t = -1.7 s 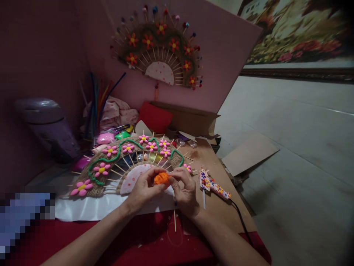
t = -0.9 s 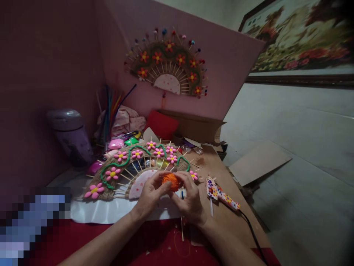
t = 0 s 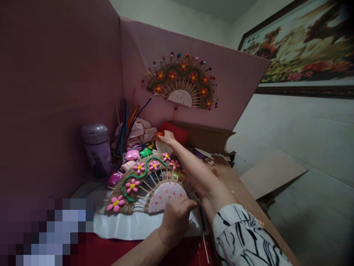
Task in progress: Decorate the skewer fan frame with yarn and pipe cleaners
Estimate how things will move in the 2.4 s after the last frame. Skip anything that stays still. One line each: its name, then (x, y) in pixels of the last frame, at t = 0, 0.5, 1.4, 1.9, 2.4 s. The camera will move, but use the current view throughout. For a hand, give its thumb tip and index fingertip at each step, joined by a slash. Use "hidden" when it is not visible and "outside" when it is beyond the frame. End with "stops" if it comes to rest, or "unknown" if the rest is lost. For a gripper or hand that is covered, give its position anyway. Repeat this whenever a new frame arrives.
bundle of long multicolored pipe cleaners: (127, 127) (127, 127) (127, 127) (127, 111) (126, 90)
left hand: (192, 204)/(198, 209) (191, 204)/(198, 208) (198, 216)/(198, 219) unknown
right hand: (158, 136)/(162, 135) (170, 138)/(169, 138) (133, 138)/(131, 139) unknown

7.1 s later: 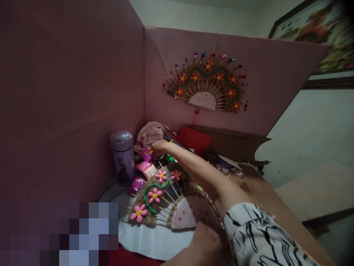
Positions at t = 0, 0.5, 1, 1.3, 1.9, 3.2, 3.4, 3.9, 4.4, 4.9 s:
pink pipe cleaner: hidden hidden (155, 111) (206, 126) (239, 195) (288, 223) (277, 216) (266, 250) (269, 235) (264, 252)
bunch of short yellow and red pipe cleaners: (151, 151) (157, 135) (165, 114) (219, 128) (255, 211) (264, 231) (258, 233) (252, 243) (263, 245) (262, 255)
left hand: (240, 243)/(240, 233) (238, 234)/(242, 228) (231, 244)/(226, 246) (229, 231)/(228, 241) (231, 220)/(229, 229) (237, 218)/(239, 219) (234, 223)/(237, 222) (228, 219)/(231, 223) (234, 229)/(237, 229) (231, 222)/(231, 227)

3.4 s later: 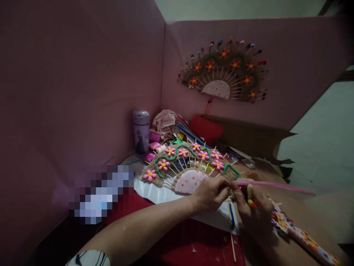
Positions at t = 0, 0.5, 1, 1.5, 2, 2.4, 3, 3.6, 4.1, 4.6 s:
pink pipe cleaner: (272, 185) (256, 211) (261, 199) (252, 210) (273, 200) (268, 213) (263, 187) (255, 218) (254, 173) (254, 212)
bunch of short yellow and red pipe cleaners: (251, 198) (243, 205) (253, 207) (251, 214) (255, 203) (250, 204) (252, 192) (239, 204) (252, 193) (238, 203)
left hand: (229, 190)/(233, 190) (224, 186)/(227, 190) (228, 193)/(232, 195) (226, 187)/(226, 191) (232, 193)/(231, 196) (227, 181)/(224, 184) (233, 184)/(228, 194) (228, 179)/(226, 184) (236, 187)/(229, 194) (226, 178)/(223, 184)
right hand: (233, 186)/(238, 192) (229, 192)/(227, 187) (233, 194)/(232, 192) (230, 195)/(227, 190) (233, 191)/(232, 192) (230, 187)/(228, 190) (233, 182)/(233, 189) (229, 187)/(226, 184) (230, 184)/(232, 189) (227, 187)/(224, 187)

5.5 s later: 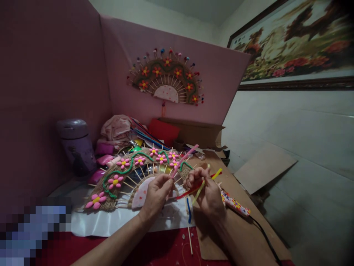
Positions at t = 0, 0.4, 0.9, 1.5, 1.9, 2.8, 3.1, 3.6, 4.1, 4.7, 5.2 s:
pink pipe cleaner: (184, 159) (220, 198) (185, 157) (179, 155) (178, 156) (172, 150) (173, 151) stops
bunch of short yellow and red pipe cleaners: (202, 183) (201, 185) (169, 163) (162, 162) (162, 162) (155, 159) (157, 159) stops
left hand: (174, 179)/(175, 184) (192, 205)/(193, 208) (176, 180)/(175, 184) (170, 178)/(171, 181) (169, 178)/(170, 180) (165, 173)/(165, 176) (166, 174)/(166, 177) stops
right hand: (206, 166)/(198, 177) (197, 177)/(181, 182) (213, 169)/(196, 163) (213, 166)/(196, 163) (212, 166)/(195, 166) (203, 164)/(188, 165) (203, 165)/(190, 169) (202, 165)/(197, 184) (202, 165)/(198, 184) (201, 164)/(197, 184) (193, 166)/(195, 183)

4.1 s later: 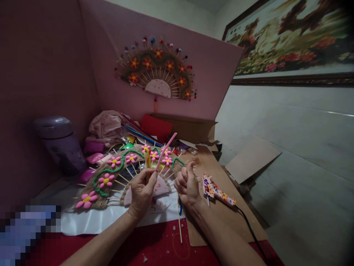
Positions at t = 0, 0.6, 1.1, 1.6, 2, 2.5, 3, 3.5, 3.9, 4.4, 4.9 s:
pink pipe cleaner: (165, 149) (165, 150) (166, 150) (166, 150) (166, 150) (166, 150) (166, 150) (166, 151) (182, 164) (188, 197) (192, 182)
bunch of short yellow and red pipe cleaners: (148, 158) (148, 158) (149, 159) (148, 159) (148, 159) (149, 159) (149, 159) (150, 160) (162, 167) (147, 169) (157, 170)
left hand: (158, 173)/(158, 175) (158, 174)/(158, 175) (158, 174)/(158, 175) (158, 174)/(158, 175) (157, 174)/(158, 175) (158, 174)/(158, 176) (158, 174)/(158, 177) (158, 174)/(159, 177) (167, 185)/(169, 188) (165, 180)/(166, 185) (168, 182)/(168, 187)
right hand: (192, 162)/(188, 180) (192, 161)/(187, 180) (184, 163)/(186, 179) (184, 164)/(186, 179) (183, 164)/(186, 179) (181, 166)/(186, 180) (180, 167)/(186, 183) (180, 168)/(184, 184) (169, 178)/(170, 180) (168, 184)/(166, 184) (170, 183)/(168, 186)

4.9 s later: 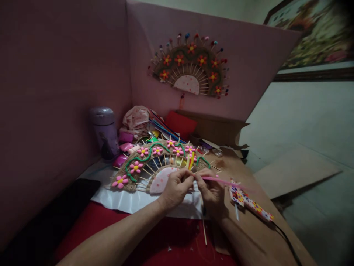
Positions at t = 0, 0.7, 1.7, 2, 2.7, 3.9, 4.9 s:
pink pipe cleaner: (222, 181) (220, 187) (228, 183) (226, 181) (214, 163) (193, 171) (189, 171)
bunch of short yellow and red pipe cleaners: (191, 162) (195, 159) (157, 133) (152, 129) (151, 138) stops
right hand: (197, 178)/(195, 181) (197, 174)/(195, 178) (202, 170)/(201, 175) (202, 170)/(201, 174) (200, 172)/(198, 180) (196, 176)/(193, 177) (191, 176)/(188, 178)

